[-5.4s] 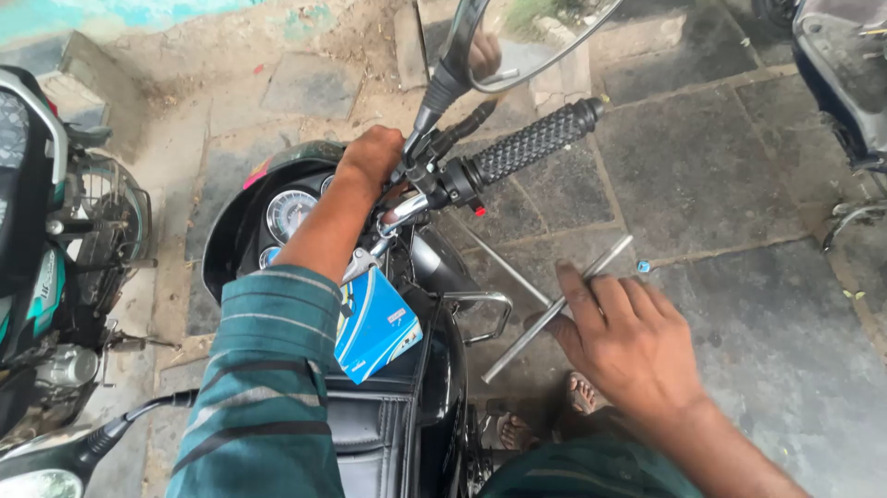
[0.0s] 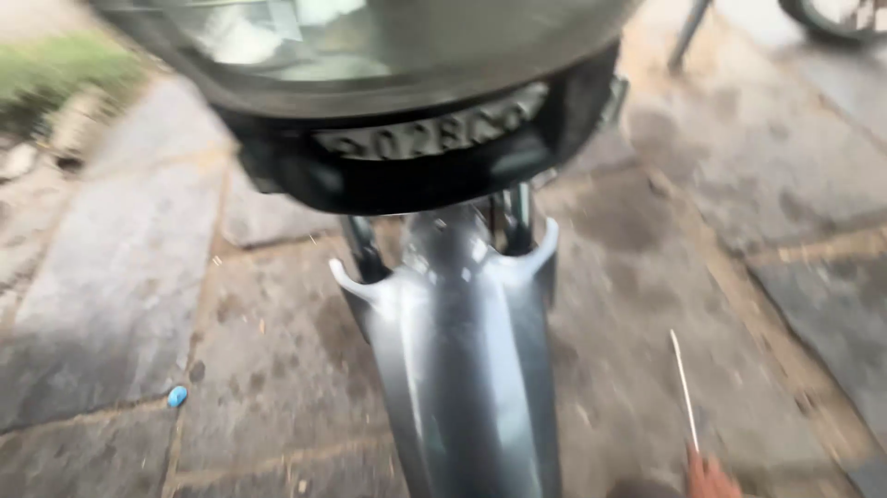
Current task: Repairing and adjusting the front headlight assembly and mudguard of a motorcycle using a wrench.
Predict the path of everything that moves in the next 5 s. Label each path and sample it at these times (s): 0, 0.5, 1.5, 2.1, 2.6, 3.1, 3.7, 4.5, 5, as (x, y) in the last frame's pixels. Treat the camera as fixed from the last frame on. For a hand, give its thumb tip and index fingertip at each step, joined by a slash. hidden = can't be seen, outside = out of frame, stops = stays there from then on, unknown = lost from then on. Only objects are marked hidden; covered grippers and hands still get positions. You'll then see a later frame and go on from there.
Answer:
metal T-handle socket wrench: (687, 408) (661, 476) stops
headlight assembly with black cowl: (416, 69) (416, 69) (493, 96) (480, 47) (494, 61) (491, 67) (494, 111) (481, 101) (404, 107)
right hand: (691, 453)/(693, 427) (684, 364)/(682, 340) (540, 208)/(538, 174) (528, 199)/(540, 167) (527, 190)/(536, 162) (500, 193)/(502, 166) (494, 178)/(516, 150) (748, 141)/outside (472, 143)/outside

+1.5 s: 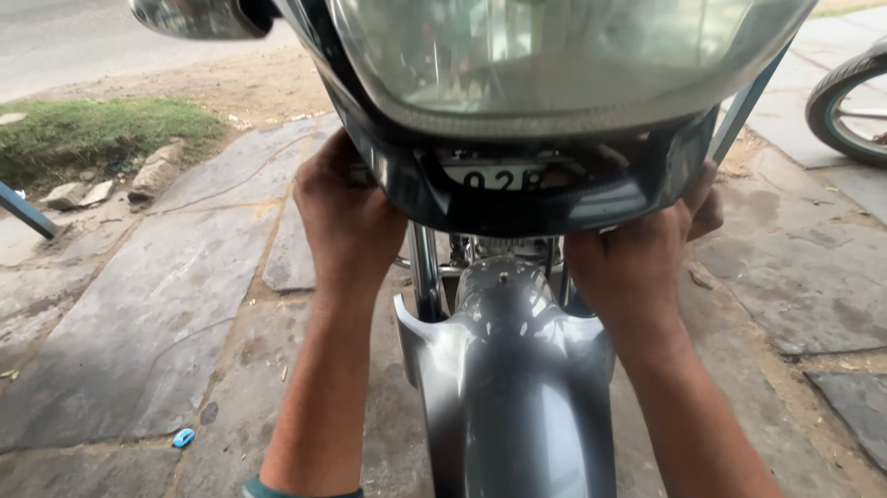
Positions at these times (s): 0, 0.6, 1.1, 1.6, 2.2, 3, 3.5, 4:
headlight assembly with black cowl: (541, 83) (535, 34) (544, 52) (541, 58) (539, 103) (534, 65) (466, 59) (461, 57)
left hand: (411, 151)/(402, 135) (429, 150)/(401, 138) (423, 152)/(403, 144) (448, 154)/(410, 148) (444, 156)/(408, 158) (367, 138)/(359, 59) (348, 127)/(343, 38) (350, 139)/(347, 67)
right hand: (576, 188)/(578, 152) (566, 177)/(580, 147) (564, 175)/(575, 146) (538, 175)/(543, 148) (532, 166)/(556, 139) (795, 11)/outside (538, 42)/outside (528, 28)/outside

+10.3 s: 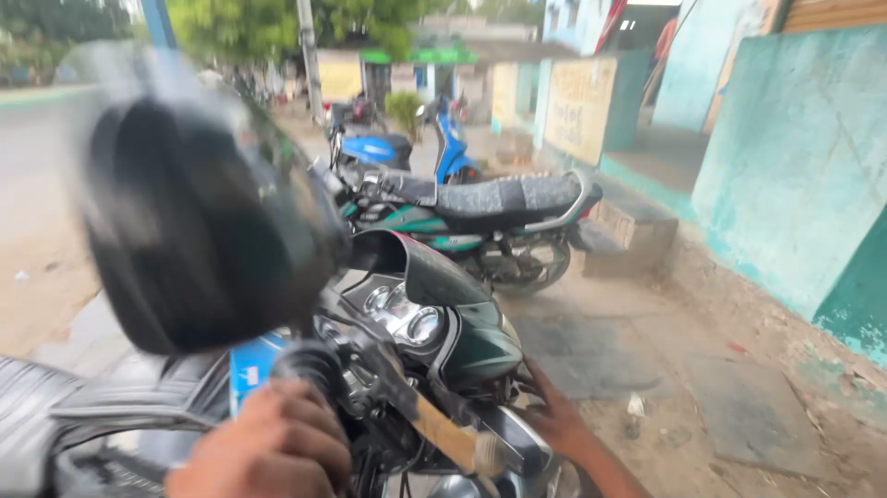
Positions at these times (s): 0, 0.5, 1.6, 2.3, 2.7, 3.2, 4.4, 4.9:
headlight assembly with black cowl: (471, 325) (422, 290) (456, 315) (463, 327) (488, 339) (479, 357) (498, 360) (469, 344)
left hand: outside/(308, 497) outside (374, 294)/(398, 284) (364, 301)/(386, 293) (371, 336)/(386, 329) (356, 270)/(366, 264) (371, 303)/(375, 284) (382, 321)/(383, 308)
right hand: (516, 407)/(531, 353) (591, 428)/(588, 399) (430, 256)/(448, 277) (425, 294)/(437, 314) (427, 296)/(429, 312) (419, 311)/(428, 330) (429, 318)/(435, 333) (424, 309)/(439, 331)

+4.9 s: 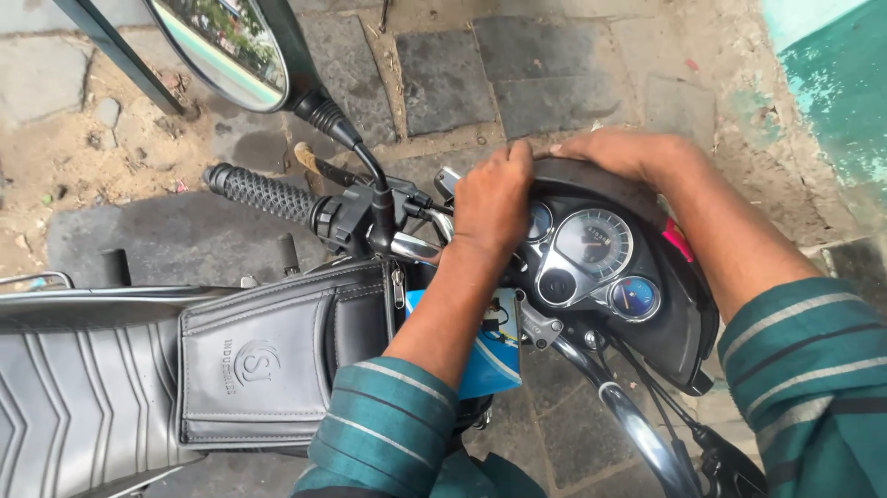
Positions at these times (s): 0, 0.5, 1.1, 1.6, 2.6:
headlight assembly with black cowl: (631, 205) (626, 212) (622, 226) (598, 216) (629, 221)
left hand: (514, 178)/(517, 161) (513, 178)/(507, 161) (482, 270)/(479, 205) (489, 222)/(506, 179) (513, 215)/(543, 196)
right hand: (559, 146)/(563, 166) (550, 153)/(548, 171) (533, 172)/(510, 178) (529, 172)/(509, 179) (556, 169)/(542, 178)

